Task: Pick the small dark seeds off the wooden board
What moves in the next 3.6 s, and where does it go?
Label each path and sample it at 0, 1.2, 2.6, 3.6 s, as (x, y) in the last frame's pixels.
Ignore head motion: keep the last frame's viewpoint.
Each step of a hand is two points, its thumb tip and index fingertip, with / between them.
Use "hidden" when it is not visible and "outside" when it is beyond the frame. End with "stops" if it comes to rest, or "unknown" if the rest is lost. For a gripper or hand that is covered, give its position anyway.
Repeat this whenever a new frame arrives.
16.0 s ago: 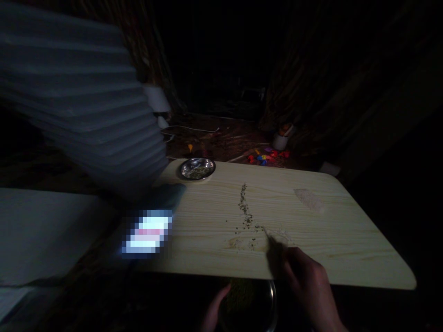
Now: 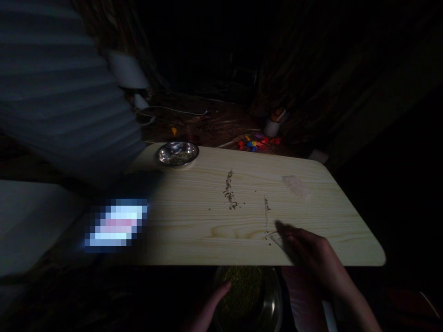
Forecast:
small flat scraper: (278, 238) (279, 235) (278, 214) (275, 200)
left hand: (225, 281)/(218, 274) (217, 288)/(217, 284) unknown
right hand: (290, 241)/(282, 233) (292, 237)/(286, 232) (294, 215)/(291, 214) (279, 200)/(277, 200)

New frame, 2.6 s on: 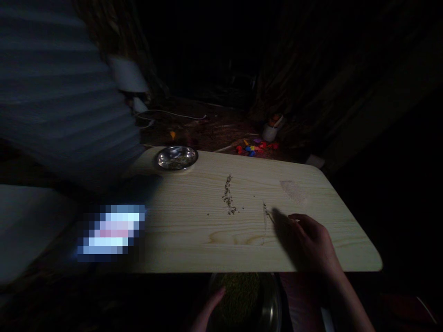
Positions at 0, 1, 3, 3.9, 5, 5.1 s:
steel bowl of green beans: hidden (241, 302) hidden hidden (253, 303) (254, 303)
small flat scraper: (277, 219) (274, 205) (287, 212) (282, 217) (274, 236) (273, 239)
small bunch of dark seeds: (266, 210) hidden (274, 216) (274, 219) (270, 239) (270, 243)
right hand: (292, 220)/(289, 219) (277, 205)/(275, 204) (297, 214)/(293, 215) (291, 217)/(285, 217) (286, 234)/(279, 235) (285, 238)/(279, 239)

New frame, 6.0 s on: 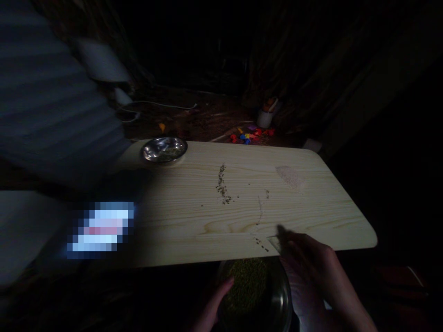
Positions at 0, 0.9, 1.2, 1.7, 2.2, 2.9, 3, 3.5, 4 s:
steel bowl of green beans: (253, 292) (253, 296) (254, 296) (250, 297) (246, 297) stops
small flat scraper: (277, 243) (272, 247) (270, 247) (261, 249) (265, 246) (263, 249) (262, 247) (266, 240) (249, 240)
right hand: (291, 248)/(284, 239) (287, 253)/(278, 243) (285, 252)/(278, 243) (276, 253)/(268, 244) (283, 250)/(277, 245) (278, 251)/(271, 246) (277, 249)/(270, 242) (288, 248)/(283, 247) (276, 268)/(271, 258)

